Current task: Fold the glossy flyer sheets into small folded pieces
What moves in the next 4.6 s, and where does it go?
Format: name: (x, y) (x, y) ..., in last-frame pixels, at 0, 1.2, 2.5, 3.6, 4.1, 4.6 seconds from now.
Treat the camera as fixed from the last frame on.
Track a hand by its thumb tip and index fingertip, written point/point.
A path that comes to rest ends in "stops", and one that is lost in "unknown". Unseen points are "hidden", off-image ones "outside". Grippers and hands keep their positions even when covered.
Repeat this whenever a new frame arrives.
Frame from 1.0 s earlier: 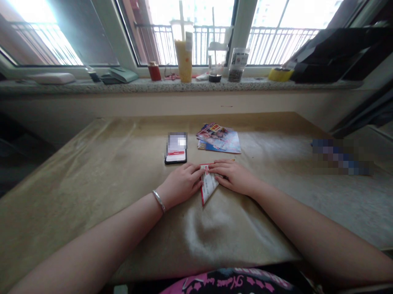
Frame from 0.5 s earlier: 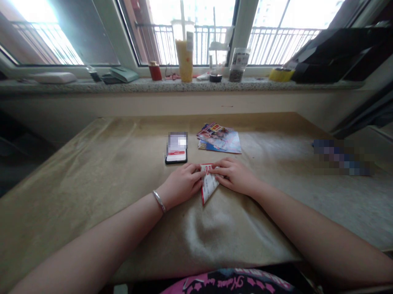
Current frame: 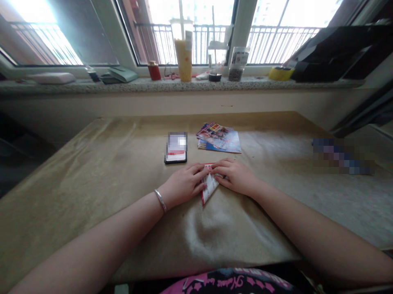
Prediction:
glossy flyer sheet with red-edged white side: (210, 182) (212, 179) (214, 178) stops
left hand: (207, 185)/(213, 170) (207, 185)/(213, 174) (208, 188)/(213, 175) (209, 187)/(217, 178) stops
right hand: (215, 178)/(210, 174) (226, 182)/(224, 186) (227, 182)/(222, 186) (230, 176)/(226, 178) (235, 171)/(229, 172) (237, 168)/(231, 168)

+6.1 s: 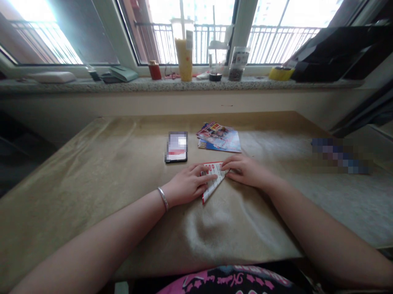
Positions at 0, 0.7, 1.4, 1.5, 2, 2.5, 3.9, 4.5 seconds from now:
glossy flyer sheet with red-edged white side: (215, 177) (211, 166) (209, 165) (209, 165) (209, 165) (208, 166) stops
left hand: (209, 186)/(217, 177) (206, 182)/(213, 178) (205, 183)/(216, 177) (206, 183)/(216, 177) (205, 183)/(214, 178) (202, 183)/(211, 179) (186, 178)/(198, 180) (183, 177)/(193, 182)
right hand: (227, 175)/(221, 172) (218, 176)/(215, 173) stops

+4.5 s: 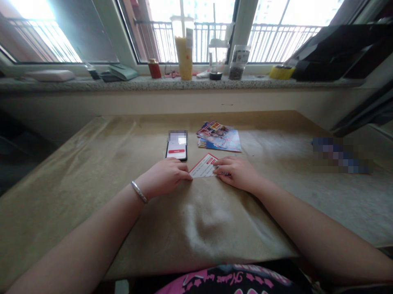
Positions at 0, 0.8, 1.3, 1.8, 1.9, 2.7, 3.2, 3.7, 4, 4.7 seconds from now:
left hand: (183, 177)/(193, 181) (176, 179)/(185, 183) (174, 178)/(182, 184) (197, 180)/(201, 173) (201, 178)/(201, 175) (206, 174)/(203, 176) (204, 172)/(199, 174) (201, 171)/(198, 172) stops
right hand: (219, 175)/(215, 176) (219, 175)/(215, 176) (219, 175)/(215, 176) (218, 177)/(214, 174) (218, 176)/(215, 171) (214, 174)/(215, 176) (219, 172)/(218, 174) (228, 170)/(228, 171) (236, 168)/(234, 169) (242, 168)/(241, 169)

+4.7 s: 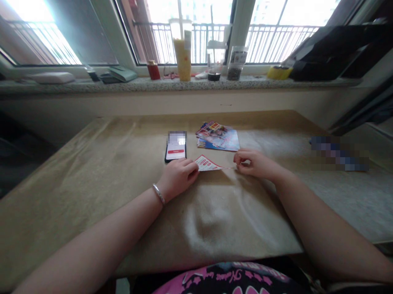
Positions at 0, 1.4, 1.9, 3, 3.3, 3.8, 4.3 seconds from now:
glossy flyer sheet with red-edged white side: (206, 164) (217, 163) (211, 167) (205, 169) (205, 170) (208, 178) (207, 170)
left hand: (197, 170)/(195, 173) (187, 168)/(185, 170) (200, 175)/(203, 166) (196, 165)/(187, 145) (196, 168)/(182, 145) (207, 173)/(194, 141) (210, 177)/(206, 147)
right hand: (240, 167)/(239, 168) (230, 169)/(231, 170) (224, 171)/(223, 174) (216, 169)/(216, 170) (217, 169)/(217, 171) (208, 172)/(203, 162) (207, 167)/(207, 162)

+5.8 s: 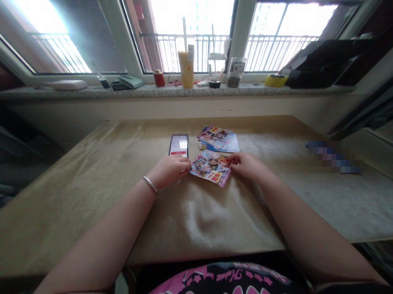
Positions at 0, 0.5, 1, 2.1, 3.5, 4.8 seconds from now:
glossy flyer sheet with red-edged white side: (211, 167) (210, 170) (212, 169) (207, 164) (206, 162) (206, 161)
left hand: (189, 171)/(189, 172) (185, 172)/(187, 172) (192, 173)/(191, 173) (193, 167)/(189, 167) (199, 169)/(198, 172) (199, 164)/(195, 167)
right hand: (230, 167)/(227, 164) (233, 171)/(225, 169) (233, 172)/(223, 167) (224, 168)/(226, 168) (211, 170)/(209, 172) (223, 163)/(222, 165)

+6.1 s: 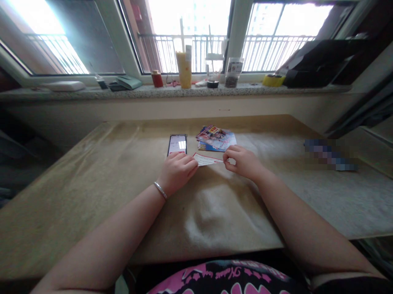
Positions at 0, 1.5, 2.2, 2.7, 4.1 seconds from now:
left hand: (198, 165)/(194, 168) (200, 169)/(197, 171) (199, 172)/(190, 171) (200, 175)/(189, 172) (191, 172)/(200, 164)
right hand: (227, 161)/(225, 163) (213, 168)/(214, 171) (219, 169)/(221, 171) (219, 169)/(221, 172) (219, 165)/(216, 156)

